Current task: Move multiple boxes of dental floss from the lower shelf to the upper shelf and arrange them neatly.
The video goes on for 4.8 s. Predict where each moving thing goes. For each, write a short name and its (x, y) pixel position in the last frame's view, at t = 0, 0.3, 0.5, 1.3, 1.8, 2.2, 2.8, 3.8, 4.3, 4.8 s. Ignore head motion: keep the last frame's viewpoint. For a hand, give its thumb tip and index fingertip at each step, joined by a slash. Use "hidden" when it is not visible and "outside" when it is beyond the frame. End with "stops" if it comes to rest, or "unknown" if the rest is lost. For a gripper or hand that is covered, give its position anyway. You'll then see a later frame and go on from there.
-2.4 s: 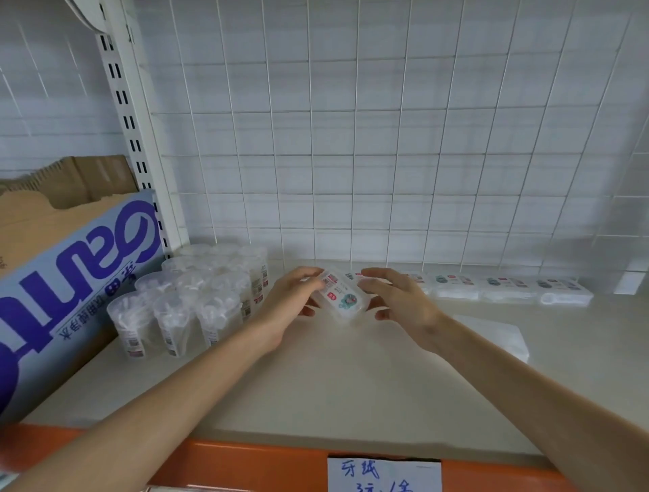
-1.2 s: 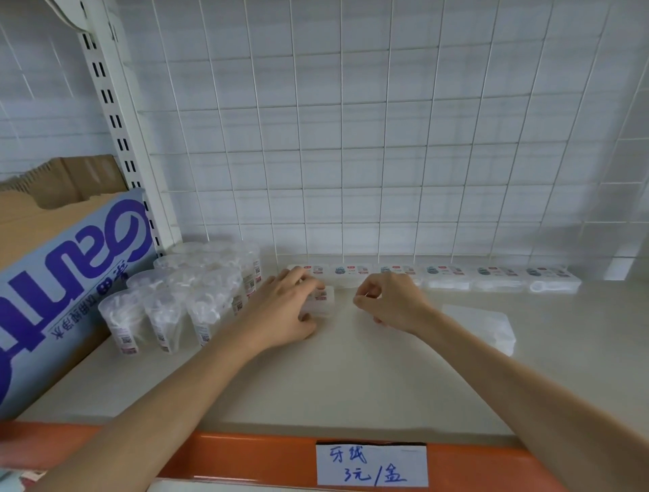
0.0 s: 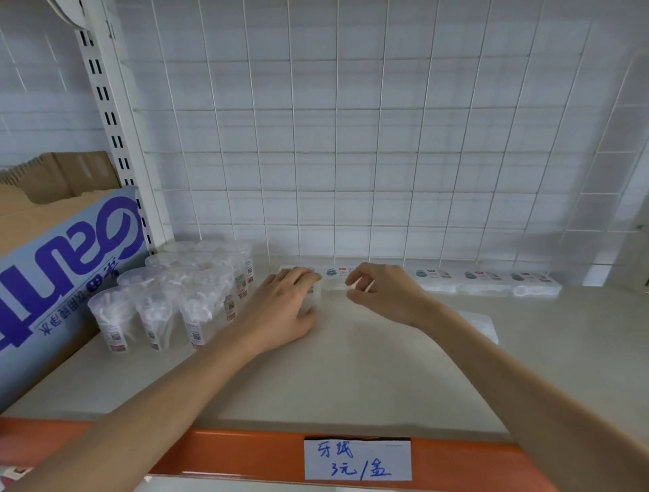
clear dental floss box: (475, 328) (475, 328) (475, 328) (335, 290) (340, 292) (333, 279) (327, 274) (341, 271) (333, 283) (349, 293)
left hand: (313, 304)/(319, 273) (349, 326)/(341, 294) (351, 328)/(340, 290) (319, 278)/(317, 270) (321, 286)/(320, 271) (314, 279)/(309, 261) (302, 261)/(311, 267) (320, 279)/(325, 278) (307, 270)/(319, 277) (304, 300)/(311, 286)
right hand: (348, 291)/(347, 284) (418, 309)/(421, 291) (451, 345)/(444, 307) (329, 315)/(327, 266) (331, 315)/(334, 261) (354, 265)/(350, 269) (350, 289)/(345, 265) (347, 281)/(343, 260) (337, 303)/(340, 259) (350, 307)/(357, 272)

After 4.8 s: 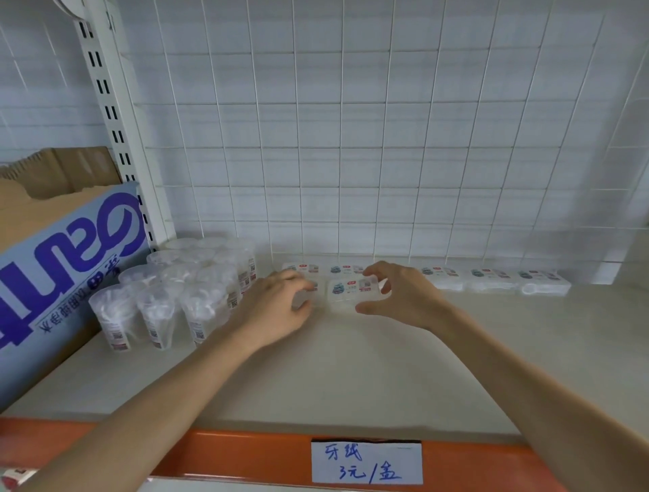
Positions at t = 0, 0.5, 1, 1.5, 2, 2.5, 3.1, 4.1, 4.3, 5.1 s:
clear dental floss box: hidden hidden hidden hidden (386, 481) (386, 481) (386, 481) outside outside (402, 376)
clear dental floss box: hidden hidden hidden hidden (486, 491) (486, 491) (486, 491) outside outside (562, 399)
left hand: (308, 298)/(315, 284) (313, 305)/(315, 282) (317, 309)/(317, 280) (330, 315)/(334, 280) (412, 389)/(412, 347) outside outside/(386, 440) outside outside (450, 440)/(405, 338)
right hand: (356, 306)/(362, 270) (350, 306)/(348, 284) (342, 307)/(343, 279) (359, 292)/(357, 273) (542, 431)/(527, 412) outside outside/(476, 461) outside outside (528, 428)/(501, 351)

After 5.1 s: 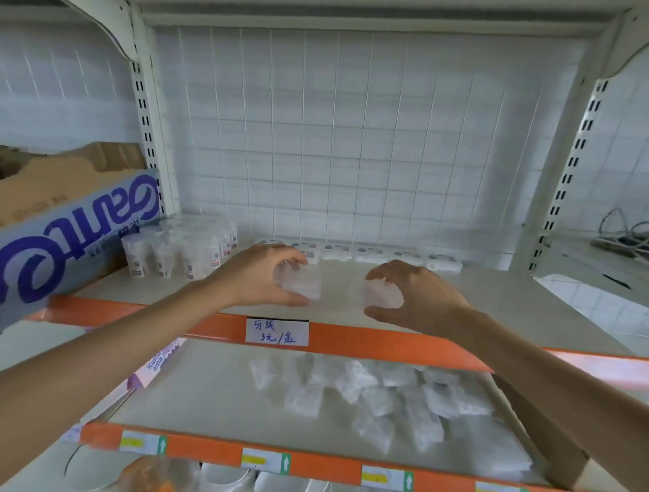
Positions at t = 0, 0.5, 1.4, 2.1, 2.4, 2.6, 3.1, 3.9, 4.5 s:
clear dental floss box: (299, 280) (311, 245) (329, 235) (332, 233) (334, 232) (336, 237) (339, 230) (333, 233) (331, 247)
clear dental floss box: (382, 295) (377, 273) (374, 280) stops
left hand: (311, 303)/(309, 265) (319, 261)/(319, 237) (335, 237)/(329, 223) (317, 221)/(319, 236) (322, 234)/(321, 228) (324, 238)/(325, 230) (333, 243)/(334, 238) (319, 232)/(323, 235) (310, 261)/(314, 250)
right hand: (364, 311)/(365, 277) (363, 283)/(366, 258) (345, 236)/(346, 231) (346, 242)/(345, 228) (348, 245)/(346, 227) (348, 234)/(349, 228) (346, 243)/(347, 230) (337, 254)/(344, 240) (338, 265)/(344, 255)

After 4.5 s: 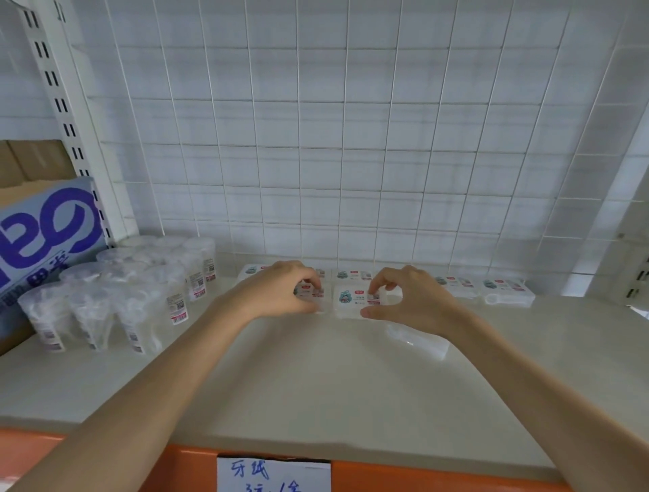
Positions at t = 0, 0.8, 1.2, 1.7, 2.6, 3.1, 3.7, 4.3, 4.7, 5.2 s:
clear dental floss box: (419, 338) (419, 338) (418, 331) (400, 295) (359, 262) (354, 271) (359, 289) (368, 280) (363, 291) (419, 280)
left hand: (320, 303)/(323, 285) (331, 303)/(323, 288) (333, 290)/(326, 280) (340, 265)/(345, 279) (321, 234)/(333, 263) (333, 258)/(334, 261) (338, 264)/(347, 254) (347, 279)/(353, 264) (341, 271)/(355, 271) (349, 303)/(349, 281)
right hand: (362, 312)/(368, 293) (357, 300)/(362, 285) (402, 342)/(393, 292) (401, 320)/(385, 265) (385, 268)/(383, 254) (376, 279)/(376, 263) (374, 282)/(368, 266) (364, 298)/(380, 252) (359, 316)/(361, 271) (411, 292)/(419, 266)

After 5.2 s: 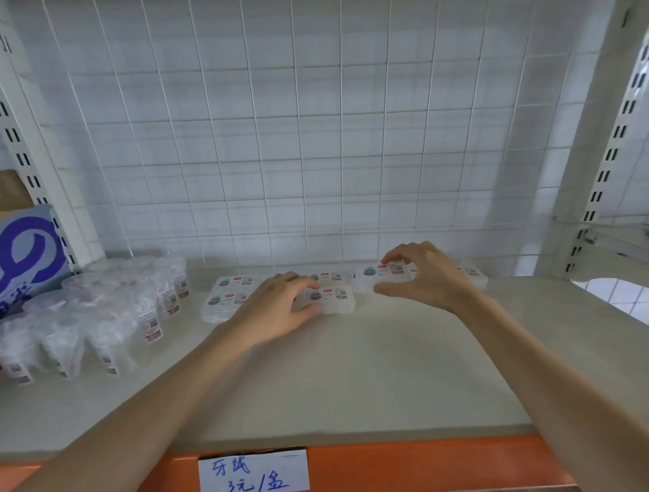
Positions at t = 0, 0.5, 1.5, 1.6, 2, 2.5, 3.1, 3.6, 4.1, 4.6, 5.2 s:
clear dental floss box: (383, 275) (381, 297) (374, 295) (369, 295) (374, 297) (380, 299) stops
clear dental floss box: hidden hidden hidden hidden hidden (369, 459) (369, 459) (369, 459) (369, 459) (360, 461) (358, 477)
left hand: (319, 303)/(318, 283) (318, 307)/(319, 289) (326, 314)/(316, 281) (323, 317)/(311, 276) (314, 346)/(302, 293) (271, 459)/(267, 370) outside outside outside/(313, 476) outside/(305, 485) outside/(307, 483)
right hand: (375, 287)/(381, 262) (374, 310)/(379, 280) (353, 306)/(353, 267) (345, 303)/(345, 265) (336, 311)/(336, 274) (330, 403)/(339, 340) outside outside/(390, 446) (367, 472)/(374, 429) (362, 478)/(372, 438) (354, 487)/(360, 455)

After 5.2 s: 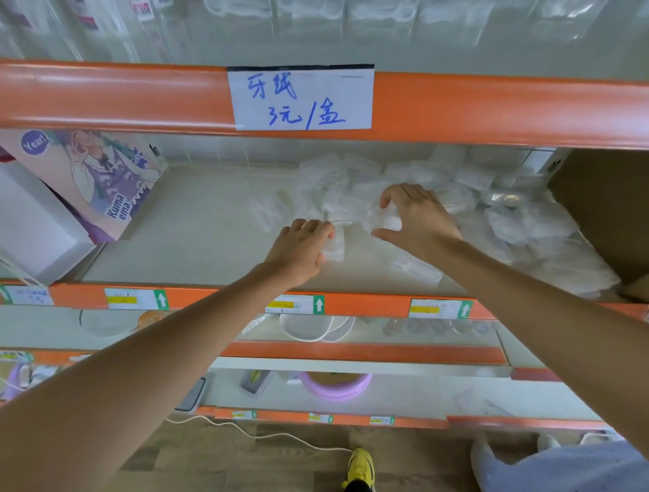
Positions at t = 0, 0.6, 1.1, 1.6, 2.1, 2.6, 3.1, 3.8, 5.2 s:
clear dental floss box: (328, 242) (282, 261) (276, 276) (213, 188) outside (437, 42) (420, 47) stops
clear dental floss box: (384, 218) (360, 255) (336, 281) (389, 192) outside outside outside outside outside
left hand: (318, 252)/(328, 232) (271, 271)/(278, 238) (269, 290)/(274, 239) (166, 291)/(234, 143) outside (450, 56)/outside outside outside outside
right hand: (376, 232)/(386, 208) (345, 269)/(357, 227) (325, 298)/(337, 238) (360, 241)/(376, 116) (498, 15)/outside outside outside outside outside

